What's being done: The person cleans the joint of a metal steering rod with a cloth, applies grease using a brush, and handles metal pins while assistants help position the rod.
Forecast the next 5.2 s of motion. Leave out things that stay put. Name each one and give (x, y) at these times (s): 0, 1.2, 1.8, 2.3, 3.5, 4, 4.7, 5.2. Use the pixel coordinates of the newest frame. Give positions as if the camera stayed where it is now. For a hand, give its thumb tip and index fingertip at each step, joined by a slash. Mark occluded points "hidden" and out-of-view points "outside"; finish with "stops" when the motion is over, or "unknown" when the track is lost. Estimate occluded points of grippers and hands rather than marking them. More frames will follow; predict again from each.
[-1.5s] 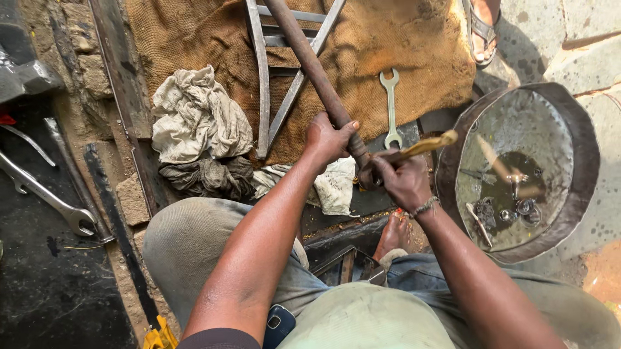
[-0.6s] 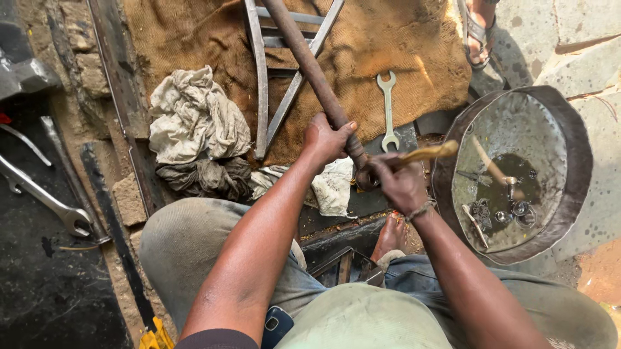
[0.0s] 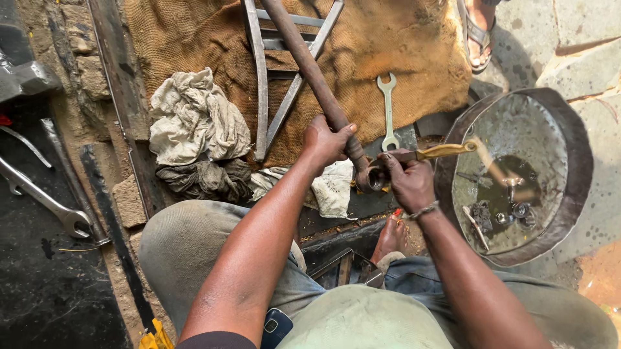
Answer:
yellow-handled knife: (427, 153) (433, 150) (424, 159) (415, 170) (411, 159) (400, 175) (429, 160) (414, 148)
right hand: (387, 154)/(382, 154) (392, 153)/(386, 152) (380, 154)/(376, 149) (372, 162)/(371, 157) (378, 155)/(374, 154) (365, 168)/(363, 161) (385, 160)/(382, 158) (371, 165)/(367, 162)

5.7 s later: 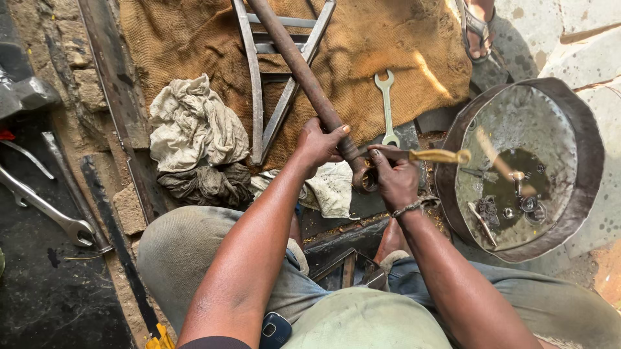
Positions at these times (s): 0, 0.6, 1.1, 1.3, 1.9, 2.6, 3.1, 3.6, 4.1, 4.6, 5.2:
rusty metal steering rod: (301, 70) (300, 71) (299, 69) (299, 69) (301, 71) (300, 71) (300, 71) (301, 73) (301, 75) (290, 74) (295, 81)
yellow-handled knife: (417, 155) (417, 168) (386, 194) (430, 169) (426, 162) (425, 160) (434, 166) (444, 168) (393, 165) (384, 191) (425, 175)
left hand: (347, 127)/(333, 125) (347, 127)/(333, 126) (344, 126)/(332, 126) (344, 127)/(333, 126) (346, 127)/(336, 128) (345, 128)/(332, 126) (347, 128)/(331, 125) (347, 130)/(336, 130) (340, 132)/(335, 129) (343, 112)/(338, 121) (341, 123)/(333, 128)
right hand: (375, 153)/(372, 148) (368, 160)/(366, 155) (351, 177)/(353, 176) (377, 164)/(376, 160) (386, 160)/(384, 157) (385, 159)/(383, 156) (388, 164)/(386, 159) (402, 168)/(398, 165) (372, 162)/(355, 163) (366, 169)/(364, 160) (392, 174)/(386, 169)

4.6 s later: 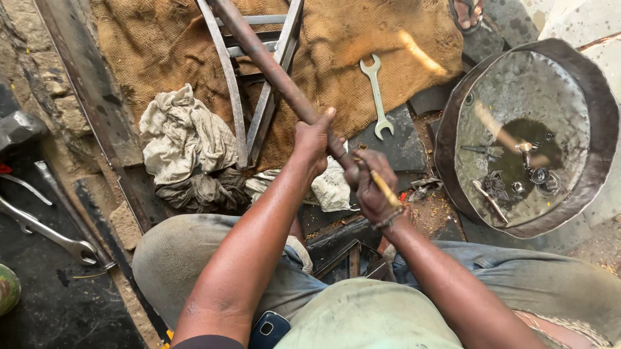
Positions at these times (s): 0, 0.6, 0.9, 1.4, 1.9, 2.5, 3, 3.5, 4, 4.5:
rusty metal steering rod: (275, 74) (279, 81) (281, 83) (285, 84) (285, 88) (285, 85) (284, 84) (277, 74) (275, 80) (279, 86)
yellow-handled knife: (379, 182) (423, 161) (416, 162) (391, 164) (394, 164) (408, 173) (402, 160) (406, 170) (385, 183) (402, 196)
left hand: (332, 106)/(330, 114) (330, 117)/(324, 123) (331, 118)/(323, 125) (334, 118)/(328, 127) (333, 119)/(325, 127) (333, 119)/(324, 126) (333, 119)/(323, 125) (328, 125)/(321, 125) (313, 114)/(314, 128) (315, 118)/(316, 129)
right hand: (358, 162)/(356, 152) (388, 163)/(382, 159) (379, 171)/(373, 166) (365, 173)/(358, 169) (364, 181)/(362, 183) (376, 176)/(373, 173) (371, 169)/(368, 165) (369, 177)/(362, 172) (358, 197)/(355, 190) (360, 197)/(358, 192)

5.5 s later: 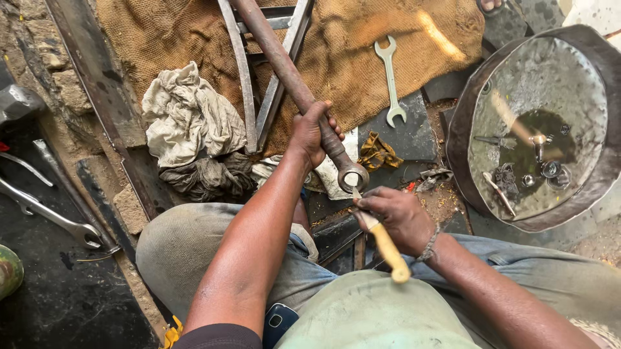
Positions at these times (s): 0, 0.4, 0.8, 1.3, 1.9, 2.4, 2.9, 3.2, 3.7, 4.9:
rusty metal steering rod: (285, 70) (287, 71) (287, 72) (288, 71) (289, 69) (288, 70) (290, 67) (288, 68) (284, 69) (282, 55)
yellow-handled knife: (378, 233) (357, 227) (374, 231) (356, 222) (378, 228) (345, 222) (381, 216) (418, 190) (403, 161) hidden
greasy yellow rag: (377, 152) (377, 152) (377, 152) (377, 152) (377, 152) (377, 152) (377, 152) (377, 152) (377, 152) (339, 111)
left hand: (330, 104)/(329, 110) (331, 103)/(329, 109) (332, 105)/(329, 111) (333, 104)/(330, 111) (335, 104)/(332, 109) (334, 104)/(331, 111) (337, 103)/(333, 110) (335, 102)/(332, 107) (333, 106)/(330, 112) (340, 116)/(342, 117)
right hand: (361, 218)/(359, 203) (352, 213)/(347, 196) (373, 217)/(357, 200) (353, 206)/(347, 187) (360, 213)/(355, 203) (331, 208)/(333, 210) (388, 207)/(376, 201) (416, 193)/(397, 177) (397, 175)/(403, 152) (353, 120)/(353, 116)

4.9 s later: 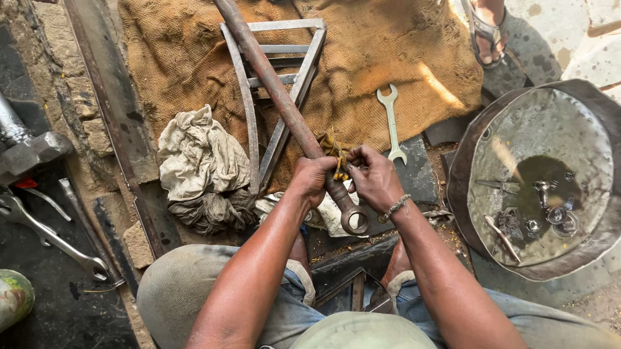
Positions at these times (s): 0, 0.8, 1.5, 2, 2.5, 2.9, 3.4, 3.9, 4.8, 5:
rusty metal steering rod: (283, 103) (286, 107) (296, 112) (297, 115) (300, 115) (300, 115) (299, 117) (295, 120) (293, 125) (294, 127)
yellow-handled knife: hidden hidden (434, 191) (436, 200) (438, 196) (425, 176) (432, 168) (449, 199) hidden hidden
greasy yellow rag: (336, 155) (377, 161) (384, 182) stops
left hand: (337, 160)/(340, 160) (340, 157)/(339, 152) (344, 143)/(340, 153) (344, 143)/(335, 152) (346, 141)/(340, 151) (346, 142)/(342, 152) (343, 144)/(334, 151) (341, 145)/(337, 153) (337, 152)/(330, 159) (335, 155)/(330, 160)
right hand: (349, 165)/(349, 161) (392, 172)/(394, 168) (387, 214)/(378, 206) (384, 221)/(380, 211) (384, 217)/(387, 211) (384, 201)/(400, 207) (384, 203)/(391, 202) (386, 214)/(386, 214) (370, 209)/(371, 195) (314, 239)/(303, 226)

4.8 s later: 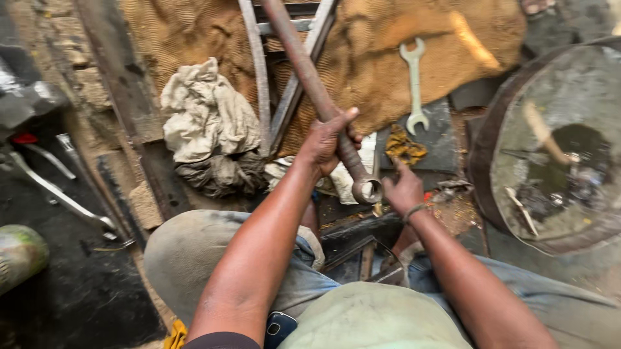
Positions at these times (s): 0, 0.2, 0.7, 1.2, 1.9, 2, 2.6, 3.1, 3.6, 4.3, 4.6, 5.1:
rusty metal steering rod: (310, 78) (311, 79) (307, 81) (312, 81) (315, 79) (318, 81) (316, 78) (322, 76) stops
blue cloth: (315, 195) (315, 195) (317, 191) (321, 204) (390, 192) (428, 172) (372, 189) (395, 188) (353, 191) (377, 205) (372, 185) (358, 176)
right hand: (383, 176)/(385, 162) (323, 204)/(312, 190) (325, 211)/(318, 203) (423, 195)/(417, 189) (398, 195)/(394, 181) (424, 193)/(418, 175) (382, 191)/(390, 194) (403, 206)/(409, 200) (380, 206)/(365, 189) (392, 211)/(389, 207) (391, 211)/(390, 187) (367, 198)/(366, 191)

